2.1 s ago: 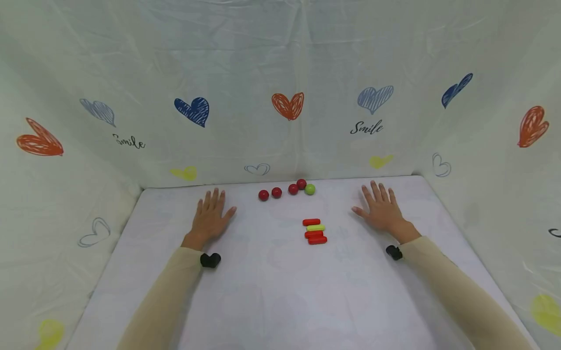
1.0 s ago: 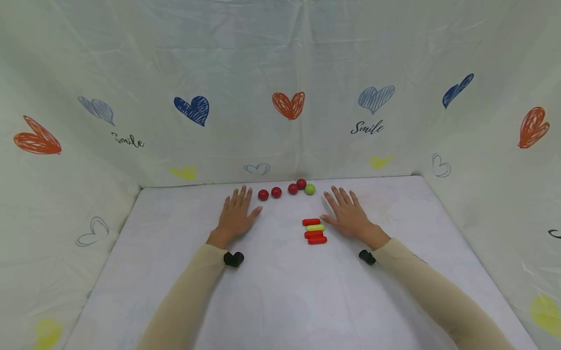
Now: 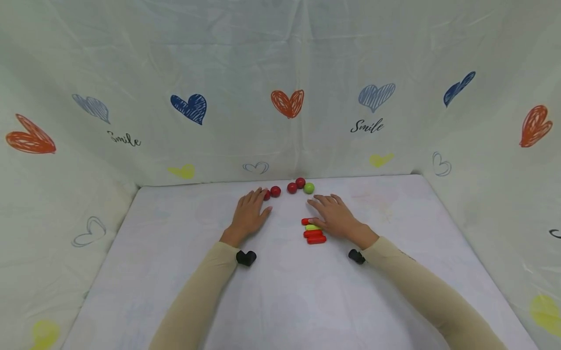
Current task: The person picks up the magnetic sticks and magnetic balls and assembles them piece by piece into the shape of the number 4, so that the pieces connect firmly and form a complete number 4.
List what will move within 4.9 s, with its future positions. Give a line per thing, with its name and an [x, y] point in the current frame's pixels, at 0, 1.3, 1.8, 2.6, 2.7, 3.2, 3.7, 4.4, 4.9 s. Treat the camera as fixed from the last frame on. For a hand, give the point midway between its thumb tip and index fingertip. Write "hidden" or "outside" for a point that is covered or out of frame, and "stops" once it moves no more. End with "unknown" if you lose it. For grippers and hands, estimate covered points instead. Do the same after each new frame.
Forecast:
red magnetic ball: [266, 195] [271, 212] [271, 221] [270, 224] [270, 224] [267, 225] [264, 226] [262, 225] [259, 224]
red magnetic ball: [275, 192] [275, 192] [275, 192] [275, 192] [275, 192] [275, 192] [275, 193] [282, 202] [290, 209]
red magnetic stick: [309, 222] [302, 217] [288, 219] [282, 223] [283, 223] [283, 223] [278, 224] [276, 223] [274, 221]
left hand: [265, 200] [270, 215] [270, 222] [270, 226] [271, 226] [268, 227] [264, 228] [262, 228] [259, 226]
right hand: [307, 214] [298, 220] [284, 222] [279, 225] [279, 225] [279, 207] [273, 197] [278, 205] [286, 212]

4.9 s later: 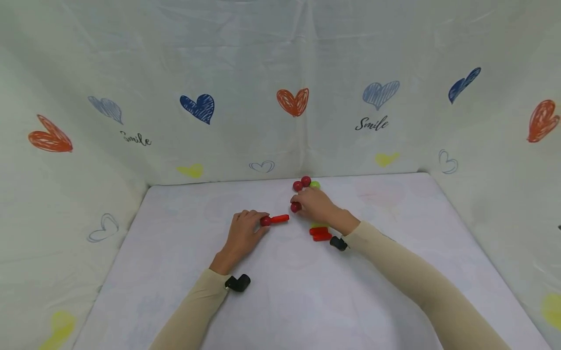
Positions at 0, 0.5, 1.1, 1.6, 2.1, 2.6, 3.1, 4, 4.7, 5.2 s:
red magnetic ball: [266, 222] [266, 222] [268, 223] [264, 224] [262, 224] [260, 225] [260, 223] [268, 213] stops
red magnetic ball: [295, 207] [299, 214] [296, 218] [294, 223] [292, 224] [290, 226] [288, 231] [289, 231] [288, 233] [279, 234]
yellow-green magnetic stick: [318, 225] [318, 225] [318, 225] [318, 225] [318, 225] [318, 225] [318, 225] [318, 222] [315, 222] [298, 227]
left hand: [265, 223] [267, 225] [268, 226] [265, 227] [263, 227] [260, 227] [259, 224] [273, 219] [287, 235] [278, 236]
right hand: [292, 210] [295, 217] [292, 221] [291, 223] [301, 221] [314, 223] [318, 224] [318, 225] [315, 224] [299, 228]

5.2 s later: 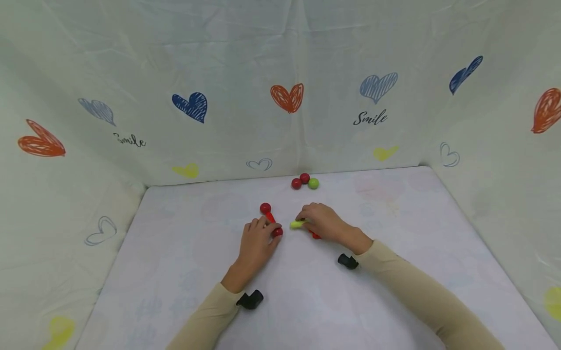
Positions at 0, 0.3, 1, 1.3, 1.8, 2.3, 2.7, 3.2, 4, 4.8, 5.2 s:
green magnetic ball: [314, 183] [314, 183] [314, 183] [314, 183] [314, 183] [313, 183] [312, 186] [310, 200] [299, 227] stops
yellow-green magnetic stick: [297, 225] [291, 229] [284, 230] stops
right hand: [298, 225] [290, 230] [284, 232] [287, 227] [307, 191] [312, 184] [311, 187] [308, 201] [297, 229] [296, 229] [310, 227]

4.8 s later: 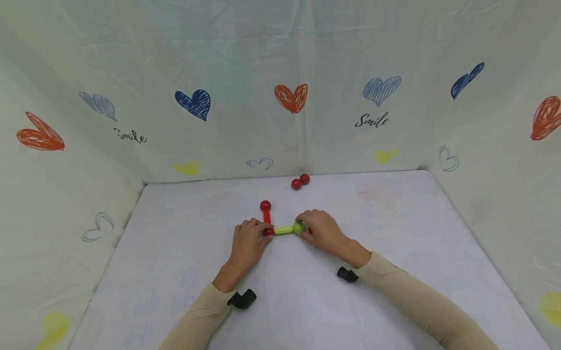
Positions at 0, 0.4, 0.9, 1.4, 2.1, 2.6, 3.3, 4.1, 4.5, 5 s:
red magnetic stick: [310, 230] [310, 230] [316, 230] [314, 229] [314, 215] [308, 213] [298, 210] stops
left hand: [269, 235] [270, 235] [269, 235] [269, 235] [269, 235] [269, 234] [269, 235] [269, 234] [276, 233] [296, 229]
right hand: [295, 230] [310, 228] [314, 230] [311, 230] [309, 215] [304, 209] [294, 207] [293, 210] [296, 210] [303, 203]

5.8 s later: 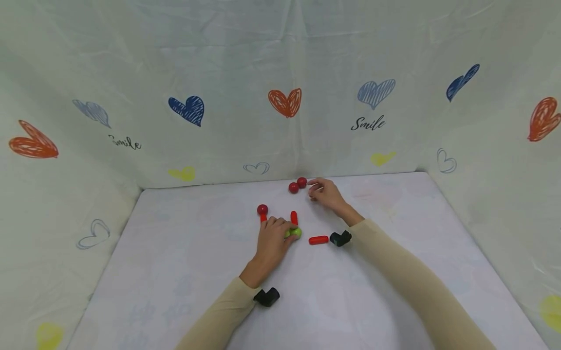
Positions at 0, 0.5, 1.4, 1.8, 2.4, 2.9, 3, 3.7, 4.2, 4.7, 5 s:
red magnetic ball: [302, 182] [302, 182] [302, 182] [302, 181] [303, 186] [305, 193] [303, 196] [295, 205] stops
right hand: [307, 189] [306, 185] [302, 181] [300, 181] [301, 184] [302, 193] [301, 195] [293, 203] [291, 205] [291, 207] [294, 210]

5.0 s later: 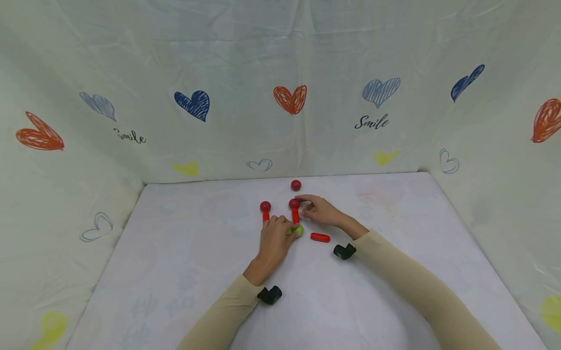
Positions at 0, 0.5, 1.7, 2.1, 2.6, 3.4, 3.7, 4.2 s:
red magnetic stick: [320, 237] [320, 237] [310, 242] [305, 247] [301, 246] stops
right hand: [296, 207] [309, 222] [306, 240] [301, 244] [299, 243] [300, 243] [302, 239] [306, 204]

